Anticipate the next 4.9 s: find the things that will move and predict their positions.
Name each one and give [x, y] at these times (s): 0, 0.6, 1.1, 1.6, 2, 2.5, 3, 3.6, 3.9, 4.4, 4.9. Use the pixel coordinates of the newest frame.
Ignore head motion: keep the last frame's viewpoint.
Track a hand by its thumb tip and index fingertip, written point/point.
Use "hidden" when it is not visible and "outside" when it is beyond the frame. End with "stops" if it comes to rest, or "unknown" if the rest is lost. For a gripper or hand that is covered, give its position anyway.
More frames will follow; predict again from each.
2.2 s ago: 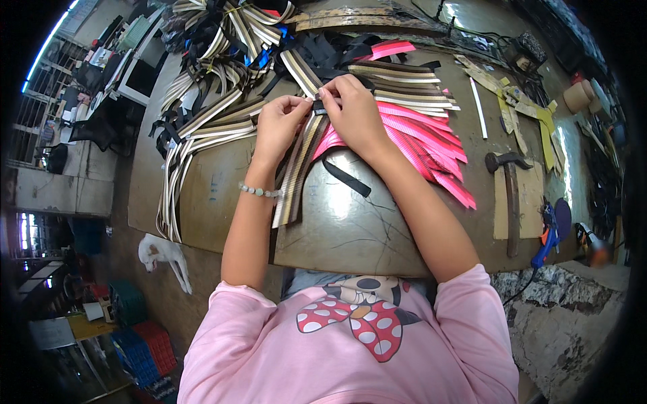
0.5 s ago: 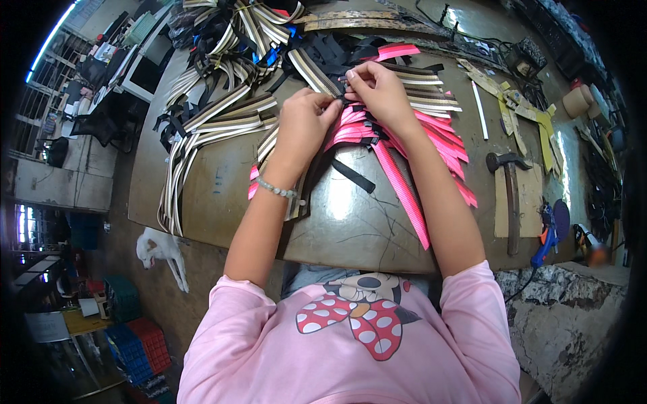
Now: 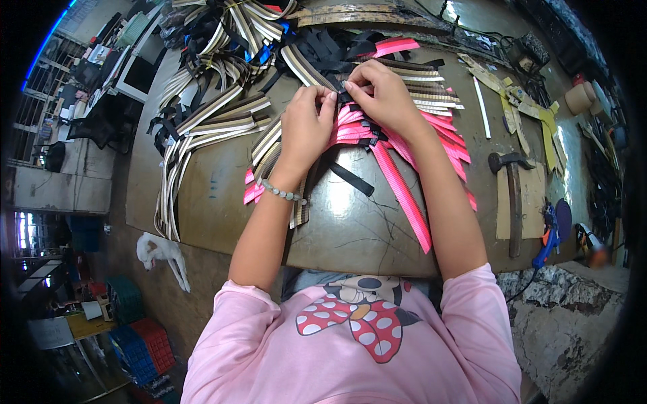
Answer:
brown striped strap with black tail: [337, 97] [331, 100] [340, 96] [294, 140] [311, 140] [309, 132] [311, 129] [313, 128] [311, 126] hidden hidden
brown striped strap with black tail: hidden hidden hidden hidden hidden hidden hidden hidden hidden [341, 84] [347, 136]
bundle of pink and striped straps with black tails: [366, 116] [366, 116] [366, 116] [366, 116] [366, 116] [366, 116] [366, 116] [366, 116] [366, 116] [366, 116] [362, 159]
small red-tipped thread snips: hidden hidden [355, 78] [356, 78] hidden hidden hidden [335, 105] [389, 155] [474, 260] [542, 169]
left hand: [333, 95]/[325, 95] [316, 91]/[307, 97] [343, 108]/[335, 103] [265, 131]/[275, 138] [262, 126]/[275, 130] [299, 83]/[311, 89] [298, 80]/[310, 85] [335, 166]/[325, 139] [302, 141]/[297, 131] [152, 105]/[147, 95] [346, 165]/[322, 118]
right hand: [347, 86]/[352, 84] [353, 78]/[358, 79] [359, 71]/[358, 74] [356, 64]/[356, 67] [326, 115]/[331, 113] [326, 117]/[332, 115] [326, 115]/[331, 113] [334, 95]/[333, 98] [346, 147]/[340, 145] [478, 259]/[474, 252] [537, 180]/[538, 175]

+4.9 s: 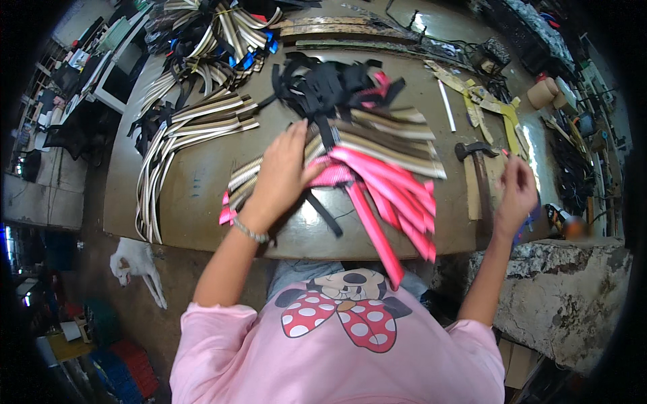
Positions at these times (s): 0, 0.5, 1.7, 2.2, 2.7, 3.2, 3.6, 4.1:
brown striped strap with black tail: [326, 133] [336, 152] [329, 148] [329, 143] [335, 148] [326, 143] [322, 148] [321, 149]
bundle of pink and striped straps with black tails: [342, 151] [338, 165] stops
small red-tipped thread snips: [505, 154] [451, 133] hidden hidden [345, 126] [342, 121] hidden hidden
left hand: [325, 161]/[303, 117] [337, 169]/[317, 143] [315, 128]/[312, 135] [270, 114]/[273, 123] [331, 158]/[320, 148] [322, 153]/[315, 146] [315, 154]/[314, 157] [313, 154]/[311, 160]
right hand: [502, 163]/[502, 159] [456, 141]/[452, 138] [333, 137]/[342, 138] [334, 132]/[343, 132] [357, 122]/[356, 126] [346, 134]/[345, 136] [330, 148]/[336, 148] [324, 153]/[330, 148]

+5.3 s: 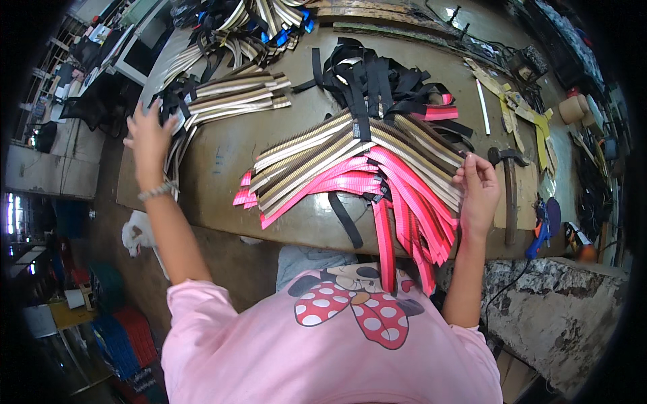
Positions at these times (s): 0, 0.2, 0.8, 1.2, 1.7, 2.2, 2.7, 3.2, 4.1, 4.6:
brown striped strap with black tail: [361, 127] [361, 127] [364, 130] [360, 132] [359, 130] [362, 132] [355, 132] [350, 136] [353, 139] [350, 142]
left hand: [173, 97]/[169, 93] [331, 123]/[317, 115] [367, 126]/[358, 117] [347, 118]/[343, 122] [311, 111]/[313, 122] [357, 153]/[350, 119] [346, 134]/[344, 133] [339, 137]/[334, 142] [262, 134]/[255, 117] [337, 115]/[351, 106]
right hand: [469, 158]/[466, 155] [462, 146]/[463, 138] [384, 101]/[383, 104] [366, 114]/[372, 116] [368, 108]/[372, 113] [381, 97]/[377, 103] [380, 109]/[374, 110] [358, 130]/[364, 134] [377, 134]/[383, 137] [380, 128]/[382, 129]

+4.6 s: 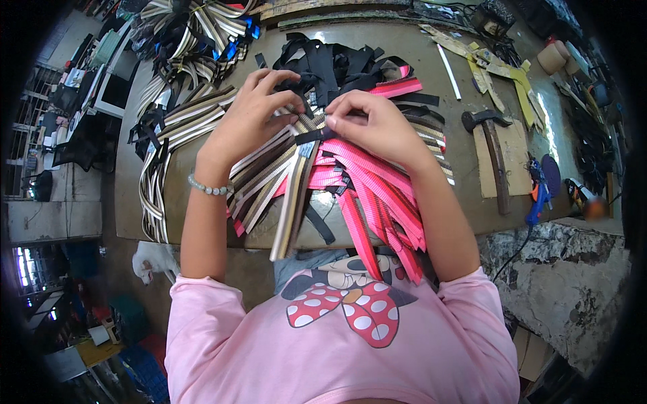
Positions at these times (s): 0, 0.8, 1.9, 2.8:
brown striped strap with black tail: [307, 138] [340, 101] [329, 89] [329, 89]
left hand: [289, 115]/[299, 102] [324, 126]/[307, 106] [291, 121]/[290, 127] [278, 139]/[282, 145]
right hand: [333, 118]/[337, 118] [359, 80]/[357, 75] [308, 114]/[317, 117] [316, 128]/[324, 131]

